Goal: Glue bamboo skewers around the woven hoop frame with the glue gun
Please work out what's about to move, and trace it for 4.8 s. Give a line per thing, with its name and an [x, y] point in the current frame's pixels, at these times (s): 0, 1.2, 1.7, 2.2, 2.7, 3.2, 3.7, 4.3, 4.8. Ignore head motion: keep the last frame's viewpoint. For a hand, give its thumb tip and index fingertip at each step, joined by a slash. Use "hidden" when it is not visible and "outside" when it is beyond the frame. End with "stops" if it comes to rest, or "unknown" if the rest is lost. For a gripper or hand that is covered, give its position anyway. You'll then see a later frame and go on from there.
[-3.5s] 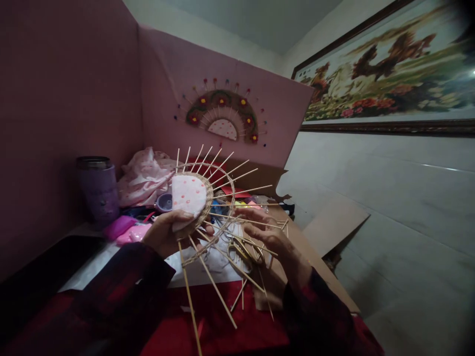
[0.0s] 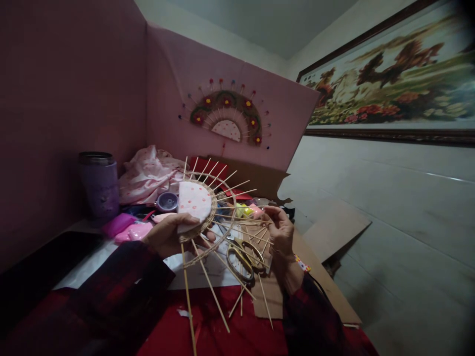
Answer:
fan-shaped woven frame with bamboo skewer spokes and pink dotted center: [210, 211] [218, 222] [219, 222] [218, 226] [217, 225] [217, 225] [212, 223] stops
left hand: [198, 222]/[207, 227] [200, 235]/[211, 235] [206, 220]/[217, 228] [209, 226]/[218, 232] [207, 224]/[215, 229] [207, 224]/[215, 229] [203, 223]/[211, 227] [200, 224]/[206, 230] [200, 225]/[206, 234]
right hand: [263, 214]/[265, 209] [261, 215]/[262, 213] [255, 219]/[256, 219] [252, 217]/[253, 219] [253, 217]/[254, 220] [259, 214]/[258, 216] [265, 212]/[264, 213] [270, 211]/[271, 211] [271, 210]/[270, 208]

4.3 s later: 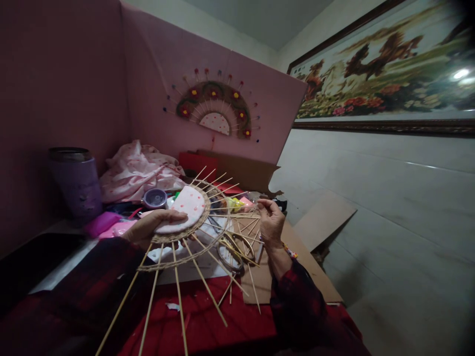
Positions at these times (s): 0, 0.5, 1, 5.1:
fan-shaped woven frame with bamboo skewer spokes and pink dotted center: [198, 218] [200, 219] [206, 225] [232, 229]
left hand: [187, 219]/[194, 225] [187, 220]/[192, 228] [187, 228]/[190, 235] [210, 209]/[209, 212]

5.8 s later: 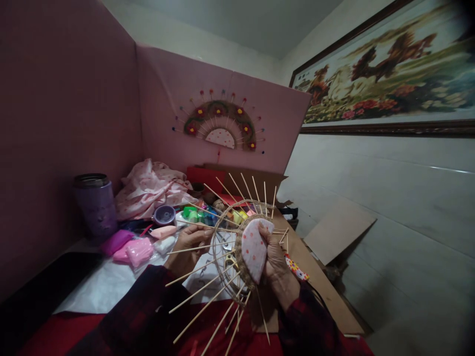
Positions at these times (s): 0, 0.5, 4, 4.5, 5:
fan-shaped woven frame with bamboo skewer spokes and pink dotted center: [240, 248] [242, 249] [267, 231] [264, 225] [261, 224]
left hand: [215, 231]/[211, 234] [216, 233]/[214, 233] [199, 248]/[198, 241] [233, 258]/[235, 267] [220, 256]/[224, 260]

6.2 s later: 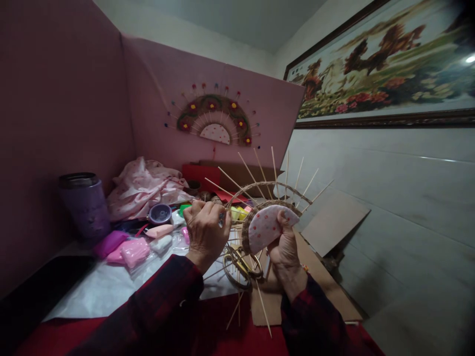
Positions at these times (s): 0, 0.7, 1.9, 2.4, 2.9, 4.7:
fan-shaped woven frame with bamboo skewer spokes and pink dotted center: [255, 220] [254, 219] [258, 218] [258, 217] [257, 218] [270, 223]
left hand: [229, 213]/[226, 216] [229, 213]/[226, 217] [215, 215]/[217, 220] [218, 223]/[220, 230] [221, 227]/[226, 226] [221, 238]/[232, 231]

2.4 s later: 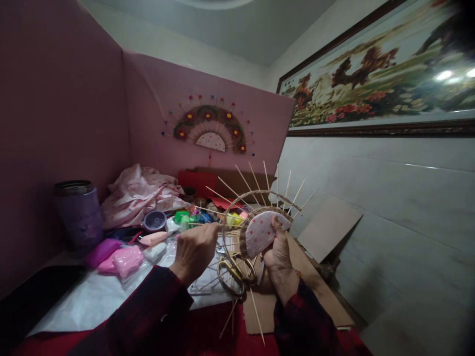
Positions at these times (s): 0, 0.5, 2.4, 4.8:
fan-shaped woven frame with bamboo skewer spokes and pink dotted center: [252, 223] [251, 224] [263, 229] [266, 224]
left hand: [212, 230]/[215, 236] [216, 233]/[221, 232] [215, 245]/[226, 238] [214, 232]/[213, 234]

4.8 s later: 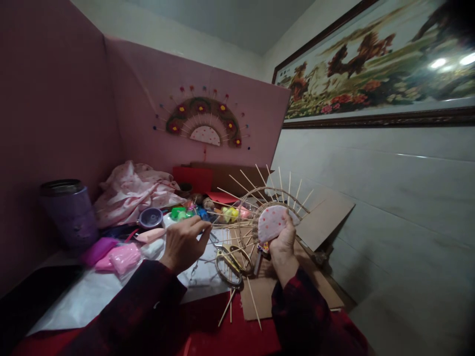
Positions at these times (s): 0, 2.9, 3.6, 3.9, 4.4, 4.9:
fan-shaped woven frame with bamboo skewer spokes and pink dotted center: [261, 218] [256, 218] [253, 219] [249, 220] [244, 221] [238, 215]
left hand: [210, 227]/[209, 229] [222, 254]/[232, 243] [222, 239]/[226, 232] [220, 236]/[225, 228] [220, 229]/[228, 219] [209, 218]/[217, 211]
right hand: [286, 211]/[276, 207] [281, 211]/[270, 208] [279, 210]/[268, 209] [275, 211]/[265, 209] [269, 212]/[259, 211] [266, 208]/[254, 208]

